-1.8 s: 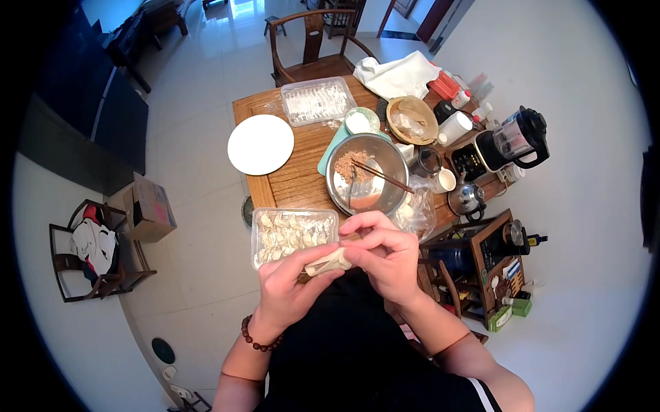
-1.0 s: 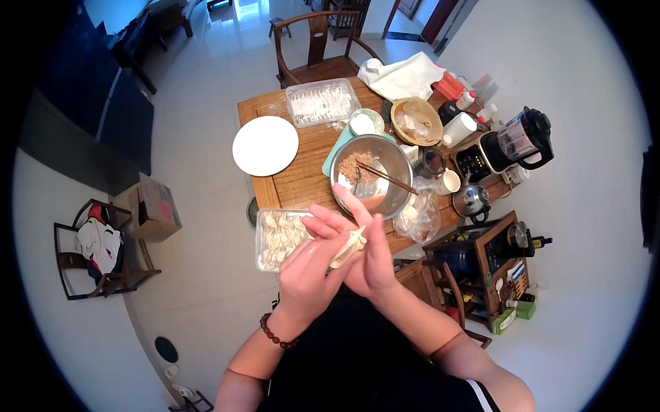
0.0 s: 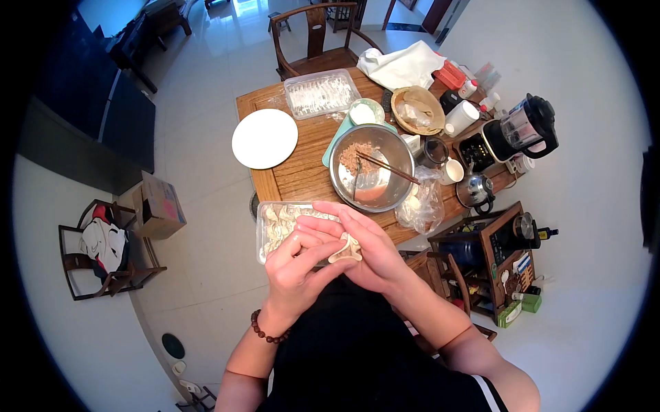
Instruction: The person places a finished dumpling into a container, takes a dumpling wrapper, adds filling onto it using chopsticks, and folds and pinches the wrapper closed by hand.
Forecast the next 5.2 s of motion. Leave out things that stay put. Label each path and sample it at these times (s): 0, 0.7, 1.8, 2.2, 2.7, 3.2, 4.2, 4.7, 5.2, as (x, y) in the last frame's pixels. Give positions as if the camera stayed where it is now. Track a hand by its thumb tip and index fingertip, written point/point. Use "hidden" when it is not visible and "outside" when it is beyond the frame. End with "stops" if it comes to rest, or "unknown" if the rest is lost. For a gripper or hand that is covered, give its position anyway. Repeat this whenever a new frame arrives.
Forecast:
folded dumpling: (348, 248) (351, 243) (440, 174) (440, 169) (441, 167) (430, 168) (443, 176) (444, 175) (437, 179)
left hand: (350, 260)/(341, 242) (356, 251)/(342, 228) (435, 193)/(431, 172) (441, 194)/(437, 175) (441, 189)/(434, 175) (433, 184)/(422, 162) (433, 187)/(432, 171) (432, 191)/(430, 174) (437, 195)/(431, 181)
right hand: (344, 212)/(315, 205) (359, 204)/(328, 197) (420, 150)/(394, 157) (424, 148)/(401, 153) (431, 144)/(409, 147) (435, 142)/(412, 141) (451, 162)/(441, 151) (455, 174)/(444, 162) (452, 187)/(428, 149)

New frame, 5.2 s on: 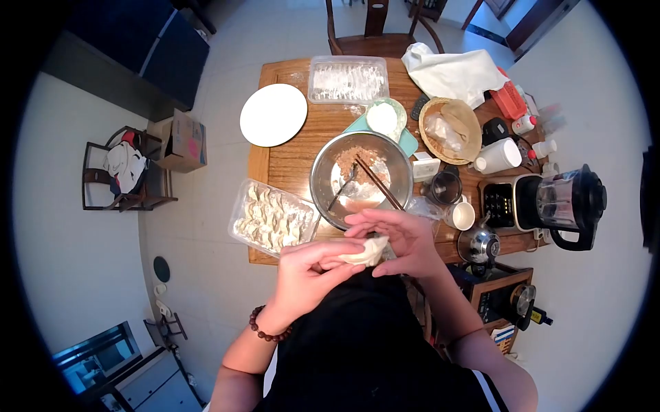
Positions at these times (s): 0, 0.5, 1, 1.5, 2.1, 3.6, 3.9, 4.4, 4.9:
folded dumpling: (367, 252) (351, 250) (268, 243) (244, 241) (274, 214) (287, 206) (290, 207) hidden hidden
left hand: (357, 271)/(359, 251) (332, 272)/(333, 254) (269, 256)/(264, 242) (247, 246)/(247, 229) (270, 218)/(276, 210) (284, 213)/(286, 200) (281, 214)/(283, 200) (337, 229)/(337, 220) (385, 232)/(382, 227)
right hand: (373, 275)/(363, 213) (360, 264)/(351, 223) (271, 259)/(266, 229) (250, 253)/(248, 231) (271, 223)/(276, 209) (289, 215)/(292, 200) (287, 226)/(291, 212) (409, 233)/(413, 228) (412, 222)/(419, 210)

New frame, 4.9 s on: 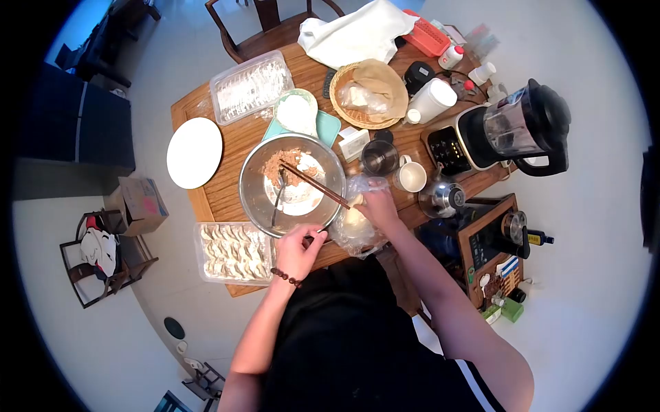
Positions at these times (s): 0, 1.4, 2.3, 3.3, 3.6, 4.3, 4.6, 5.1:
round dumpling wrapper: hidden (353, 214) (363, 222) (278, 253) (239, 268) (228, 233) (225, 230) (226, 222)
pair of dark wooden chopsticks: (316, 184) (316, 184) (316, 184) (316, 184) (316, 184) (308, 179) (300, 175) (302, 162)
left hand: (323, 234)/(319, 229) (332, 227)/(327, 222) (343, 233)/(341, 222) (264, 243)/(272, 240) (220, 221)/(263, 216) (205, 213)/(238, 202) (203, 212)/(234, 201) (203, 205)/(234, 193)
right hand: (359, 204)/(362, 190) (359, 205)/(359, 204) (374, 206)/(370, 199) (275, 250)/(272, 222) (230, 262)/(226, 230) (322, 197)/(315, 179) (303, 190)/(301, 178) (292, 153)/(293, 158)

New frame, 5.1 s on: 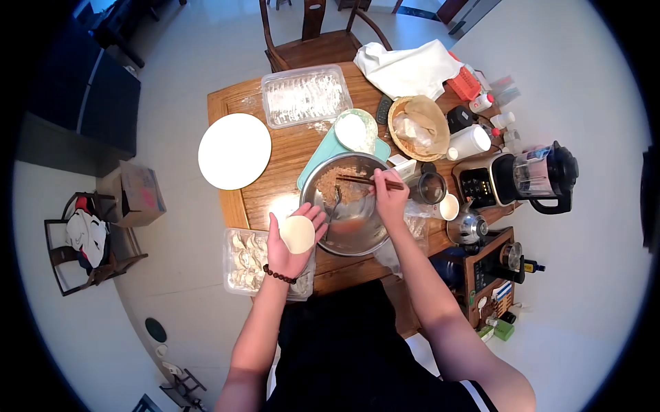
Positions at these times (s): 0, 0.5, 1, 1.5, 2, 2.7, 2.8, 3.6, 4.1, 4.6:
round dumpling wrapper: (297, 234) (297, 231) (295, 229) (295, 228) (294, 227) (301, 219) (304, 215) (303, 218) stops
pair of dark wooden chopsticks: (370, 182) (365, 187) (364, 188) (365, 192) (361, 192) (388, 206) (383, 216) (382, 224) (379, 189) (379, 191)
left hand: (271, 212)/(309, 204) (271, 210)/(307, 202) (268, 209)/(301, 199) (268, 208)/(298, 198) (268, 207)/(297, 197) (273, 200)/(310, 191) (274, 196)/(314, 189) (270, 195)/(316, 188) unknown
right hand: (376, 174)/(373, 179) (381, 179)/(374, 183) (376, 180)/(369, 187) (383, 184)/(375, 191) (375, 183)/(370, 191) (418, 197)/(409, 205) (418, 205)/(408, 213) (419, 218)/(409, 223) (398, 184)/(392, 187) (393, 184)/(388, 189)

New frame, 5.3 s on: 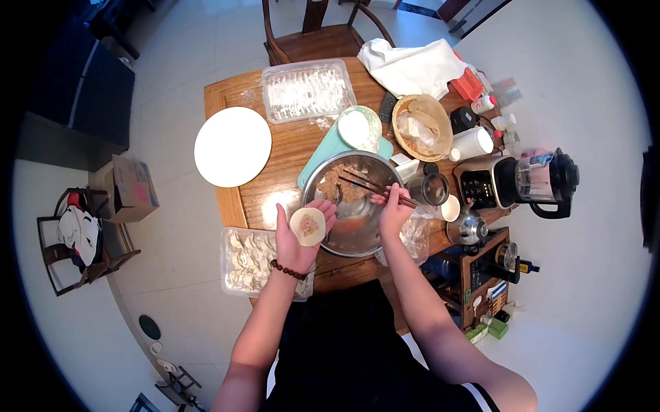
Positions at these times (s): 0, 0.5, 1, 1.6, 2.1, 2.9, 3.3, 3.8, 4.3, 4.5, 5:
pair of dark wooden chopsticks: (378, 190) (384, 191) (370, 224) (398, 192) (383, 192) (383, 222) (384, 229) (393, 236) (393, 234) (384, 227) (383, 256)
right hand: (396, 184)/(388, 189) (411, 189)/(403, 193) (413, 213)/(402, 219) (423, 188)/(414, 191) (401, 186)/(393, 190) (424, 209)/(412, 214) (424, 210)/(413, 217) (430, 214)/(419, 222) (441, 210)/(428, 218) (420, 208)/(410, 215) (411, 266)/(407, 256)

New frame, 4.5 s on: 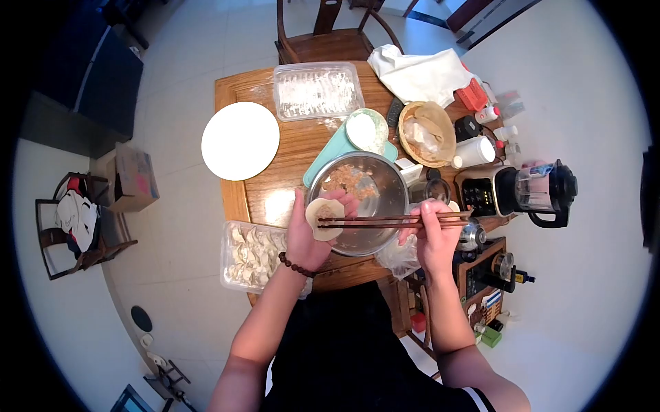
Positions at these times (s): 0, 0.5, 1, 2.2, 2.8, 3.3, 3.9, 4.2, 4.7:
round dumpling wrapper: (325, 218) (321, 218) (315, 224) (380, 264) (390, 268) (425, 288) (434, 300) (435, 304) (435, 307)
pair of dark wooden chopsticks: (394, 220) (395, 246) (421, 204) (396, 212) (416, 230) stops
left hand: (295, 189)/(342, 191) (290, 188)/(337, 189) (286, 197)/(330, 197) (354, 244)/(387, 233) (367, 250)/(395, 236) (419, 267)/(431, 243) (431, 279)/(445, 258) (429, 282)/(445, 261) (436, 283)/(453, 265)
right hand: (426, 206)/(417, 213) (417, 260)/(413, 252) (445, 201)/(435, 204) (406, 224)/(411, 215) (435, 247)/(458, 222) (437, 303)/(440, 288) (454, 309)/(447, 310) stops

